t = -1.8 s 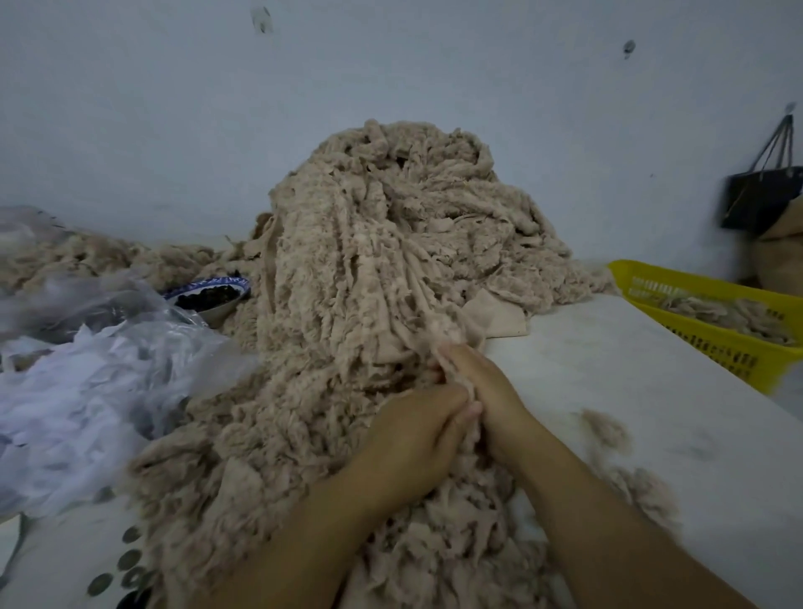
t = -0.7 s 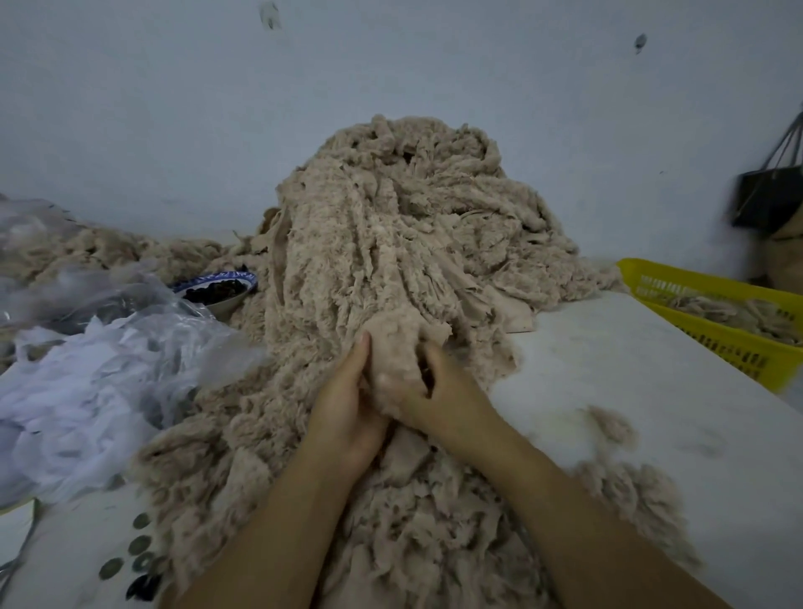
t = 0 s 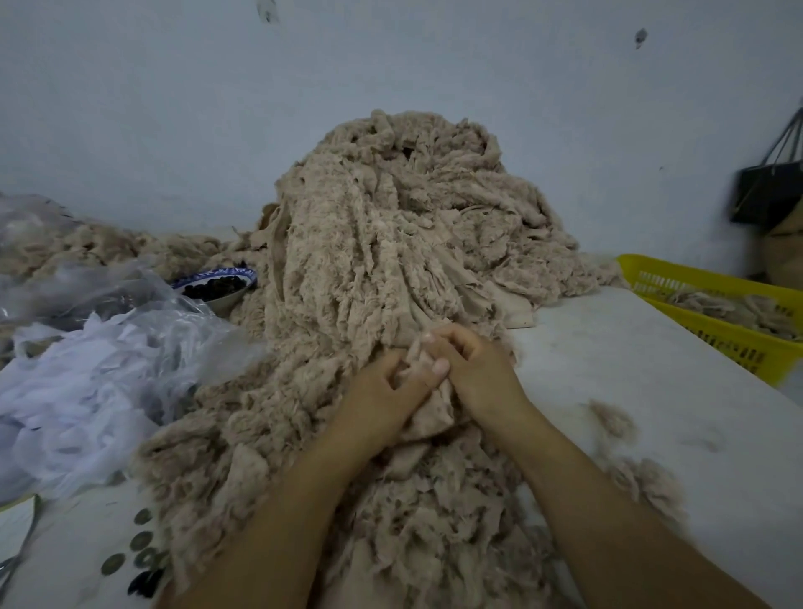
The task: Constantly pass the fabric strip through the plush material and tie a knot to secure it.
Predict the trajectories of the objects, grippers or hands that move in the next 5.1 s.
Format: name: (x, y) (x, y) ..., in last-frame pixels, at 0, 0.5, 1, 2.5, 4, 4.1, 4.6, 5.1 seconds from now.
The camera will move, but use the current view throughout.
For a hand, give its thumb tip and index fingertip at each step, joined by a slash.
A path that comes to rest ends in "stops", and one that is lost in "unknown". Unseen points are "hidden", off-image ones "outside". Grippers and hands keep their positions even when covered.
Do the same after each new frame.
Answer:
small beige plush piece: (427, 389) (403, 367) (386, 351) (636, 298) stops
left hand: (435, 349)/(430, 367) (378, 345)/(390, 342) (371, 319)/(417, 319) (469, 375)/(486, 399) (399, 334)/(420, 331) (418, 335)/(449, 348) (338, 329)/(355, 330) (337, 311)/(353, 312)
right hand: (424, 329)/(417, 349) (452, 323)/(436, 339) (367, 381)/(383, 328) (523, 297)/(513, 351) (477, 338)/(470, 358) (482, 332)/(465, 342) (558, 335)/(543, 330) (534, 319)/(493, 320)

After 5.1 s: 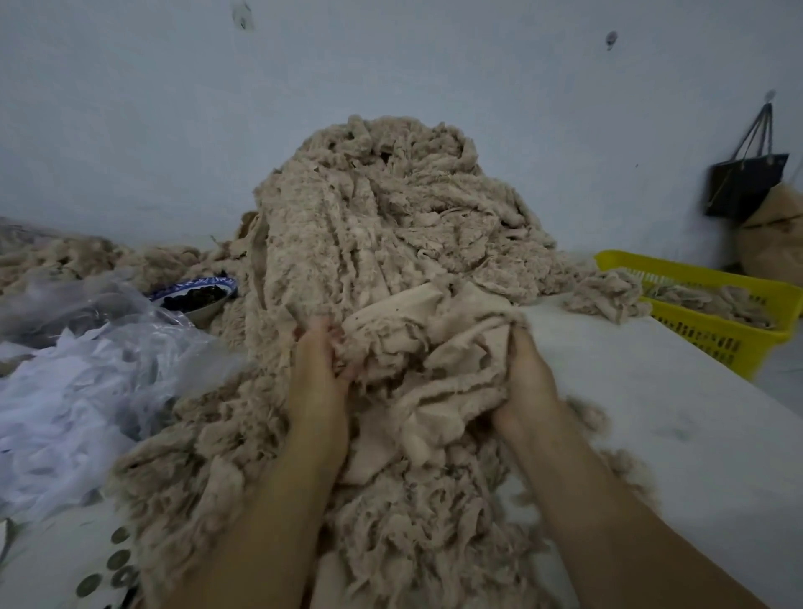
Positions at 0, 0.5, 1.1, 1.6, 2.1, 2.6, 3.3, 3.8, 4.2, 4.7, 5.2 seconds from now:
small beige plush piece: hidden hidden hidden hidden hidden hidden (438, 362) (434, 370) (403, 381) (412, 391) (386, 376)
left hand: (313, 318)/(330, 319) (412, 352)/(428, 384) (391, 349)/(410, 368) (429, 371)/(414, 394) (365, 372)/(390, 375) (401, 355)/(408, 363) (413, 343)/(392, 383) (405, 359)/(411, 385) (410, 346)/(420, 350) (425, 378)/(407, 394) (370, 346)/(402, 343)
right hand: (509, 318)/(469, 321) (541, 320)/(494, 310) (448, 316)/(418, 334) (428, 335)/(422, 339) (499, 312)/(484, 320) (478, 306)/(461, 324) (384, 382)/(371, 357) (468, 325)/(448, 323) (411, 345)/(391, 348) (488, 331)/(460, 343) (507, 338)/(479, 345)

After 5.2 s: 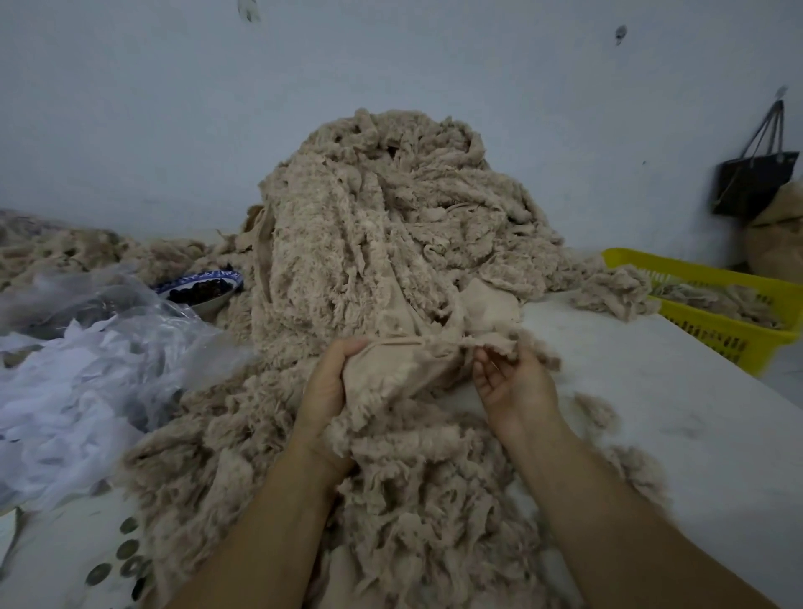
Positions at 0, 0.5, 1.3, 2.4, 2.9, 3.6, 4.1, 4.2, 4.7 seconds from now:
small beige plush piece: (395, 370) (429, 408) (361, 375) (461, 366) (504, 342) (427, 369) (471, 320) (550, 265) (609, 313)
left hand: (379, 341)/(411, 338) (440, 364)/(445, 373) (335, 335)/(355, 346) (446, 409)/(448, 393) (437, 414)/(438, 419) (410, 335)/(413, 359) (381, 330)/(397, 331) (419, 355)/(426, 356) (429, 361)/(444, 392)
right hand: (516, 334)/(488, 341) (433, 319)/(419, 348) (462, 311)/(446, 343) (483, 320)/(477, 306) (522, 300)/(506, 290) (443, 312)/(422, 321) (479, 301)/(455, 299) (539, 286)/(503, 291) (460, 321)/(468, 345)

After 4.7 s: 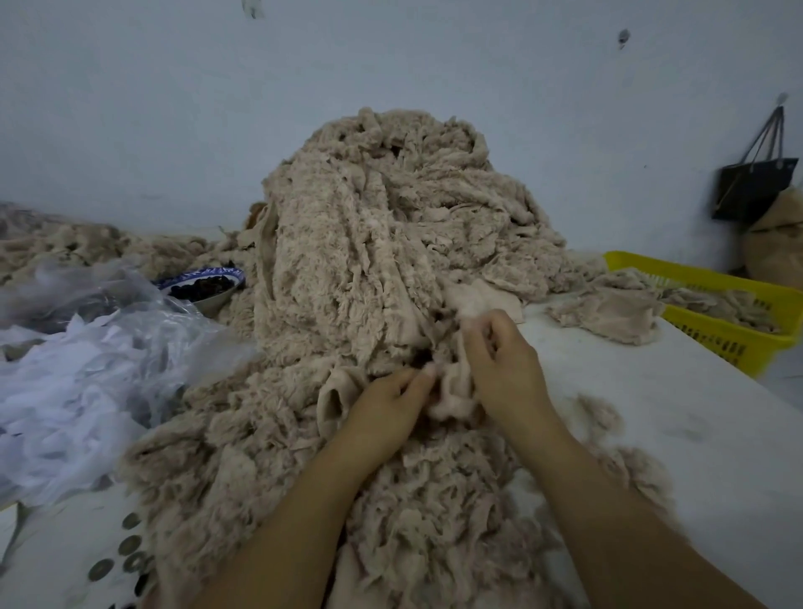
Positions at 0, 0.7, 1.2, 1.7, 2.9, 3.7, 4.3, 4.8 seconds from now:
small beige plush piece: hidden (429, 385) (427, 386) (438, 385) (423, 361) (390, 356) (358, 366) (331, 355)
left hand: (433, 360)/(447, 391) (379, 324)/(380, 330) (422, 354)/(413, 370) (416, 344)/(397, 373) (384, 321)/(410, 323) (375, 324)/(391, 334) (304, 319)/(329, 332) (292, 325)/(336, 318)
right hand: (464, 320)/(472, 345) (434, 328)/(408, 346) (412, 343)/(420, 361) (481, 317)/(470, 346) (471, 313)/(455, 361) (469, 305)/(479, 353) (453, 352)/(461, 374) (471, 345)/(469, 350)

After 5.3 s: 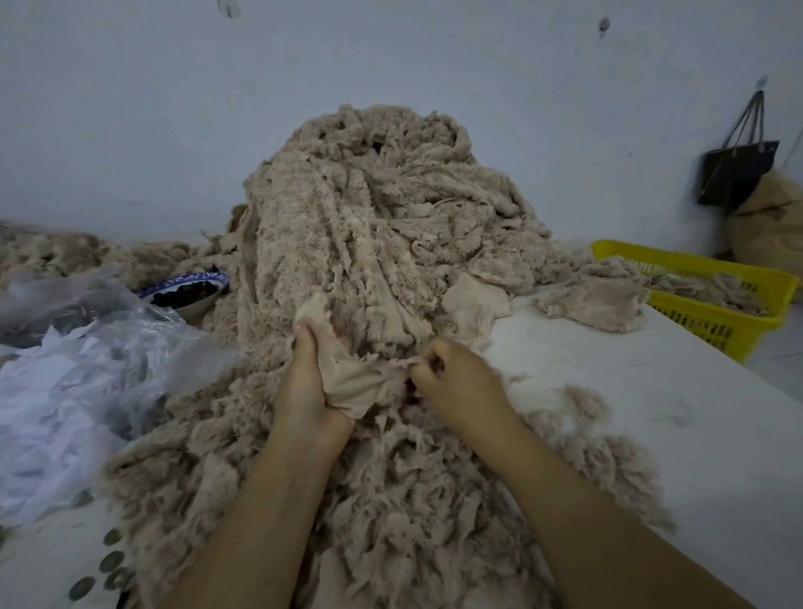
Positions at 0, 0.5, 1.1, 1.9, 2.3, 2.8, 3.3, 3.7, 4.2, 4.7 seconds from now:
small beige plush piece: (345, 364) (384, 330) (360, 364) (355, 373) (413, 359) (359, 342) (383, 346) (390, 357) (393, 358) (370, 349)
left hand: (308, 314)/(345, 315) (388, 337)/(399, 336) (332, 322)/(333, 351) (316, 320)/(322, 309) (409, 372)/(419, 370) (346, 325)/(362, 320) (359, 335)/(372, 328) (363, 318)/(392, 330) (401, 351)/(422, 341) (357, 324)/(373, 316)
right hand: (414, 362)/(422, 374) (398, 347)/(405, 362) (449, 353)/(440, 367) (460, 351)/(439, 357) (472, 349)/(450, 354) (374, 388)/(388, 351) (438, 328)/(430, 347) (438, 319)/(430, 317) (439, 333)/(447, 367) (434, 322)/(442, 369)

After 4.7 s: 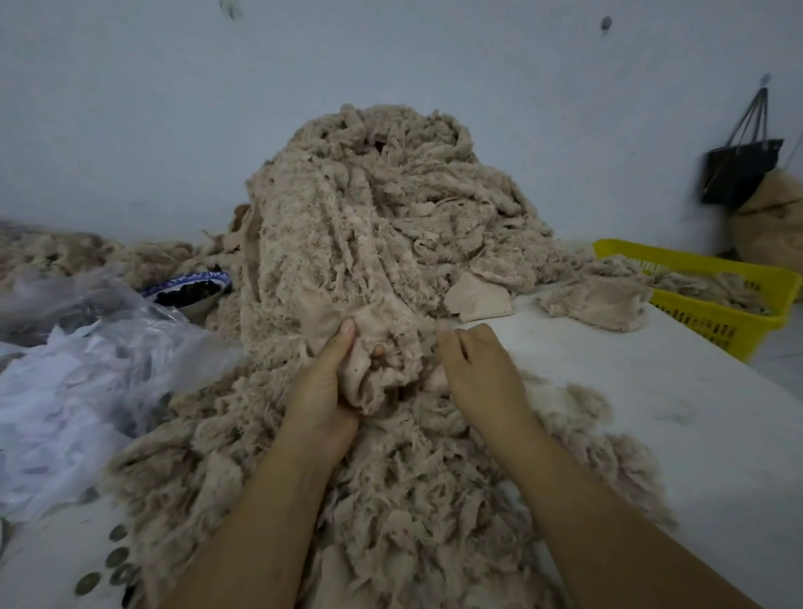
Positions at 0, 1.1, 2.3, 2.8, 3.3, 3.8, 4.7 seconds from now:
small beige plush piece: (373, 348) (431, 367) (398, 374) (414, 356) (431, 342) (578, 249) (595, 287)
left hand: (360, 323)/(376, 314) (419, 332)/(437, 351) (359, 318)/(385, 323) (403, 337)/(409, 346) (390, 326)/(403, 314) (429, 371)/(425, 368) (357, 321)/(368, 331)
right hand: (437, 321)/(445, 368) (467, 304)/(439, 315) (400, 338)/(412, 365) (442, 304)/(425, 308) (445, 311)/(418, 313) (478, 299)/(465, 302) (443, 339)/(449, 363)

